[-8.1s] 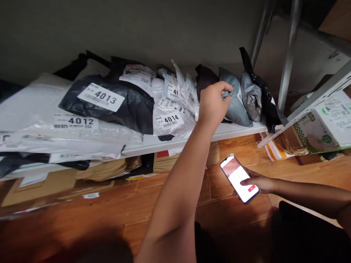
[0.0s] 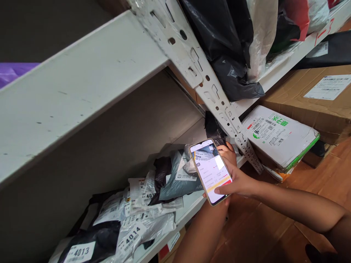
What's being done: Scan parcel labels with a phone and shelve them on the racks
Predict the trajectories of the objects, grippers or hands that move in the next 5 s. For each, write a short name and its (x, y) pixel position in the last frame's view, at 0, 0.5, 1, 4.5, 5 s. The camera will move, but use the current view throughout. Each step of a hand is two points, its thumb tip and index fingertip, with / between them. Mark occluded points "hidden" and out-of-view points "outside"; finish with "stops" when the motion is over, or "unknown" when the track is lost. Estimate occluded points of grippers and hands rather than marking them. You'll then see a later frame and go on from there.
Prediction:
smartphone: (211, 172) (214, 174) (220, 211) (226, 184) (230, 188)
right hand: (213, 194)/(207, 160) (224, 201)/(211, 160) outside/(210, 196) (231, 201)/(221, 170) (232, 198)/(225, 175)

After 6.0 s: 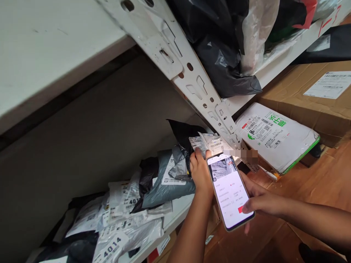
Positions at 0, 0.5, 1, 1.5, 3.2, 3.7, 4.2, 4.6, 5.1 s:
smartphone: (230, 191) (230, 190) (229, 183) (228, 190) (221, 195) (218, 171) (217, 170) (222, 178) (221, 179)
small white labeled parcel: (216, 144) (216, 144) (216, 144) (216, 144) hidden (203, 147) (202, 147) (203, 153) (209, 150)
right hand: (243, 218)/(224, 172) (242, 216)/(222, 174) (241, 214)/(226, 170) (238, 220)/(225, 172) (229, 215)/(214, 175) (219, 182)/(215, 161) (219, 181)/(214, 160) (230, 202)/(216, 164) (233, 212)/(218, 161)

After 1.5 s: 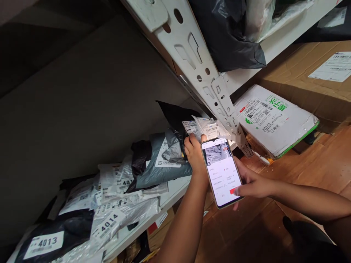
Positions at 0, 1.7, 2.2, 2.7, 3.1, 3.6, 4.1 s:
smartphone: (222, 172) (215, 176) (212, 154) (211, 153) (216, 161) (215, 162) (210, 189)
small white labeled parcel: (211, 129) hidden (197, 129) (195, 129) (197, 136) (203, 133) (208, 131)
right hand: (231, 199)/(219, 156) (222, 194)/(207, 158) (213, 164)/(209, 144) (213, 164)/(208, 143) (224, 183)/(210, 147) (227, 192)/(213, 144) (225, 223)/(203, 172)

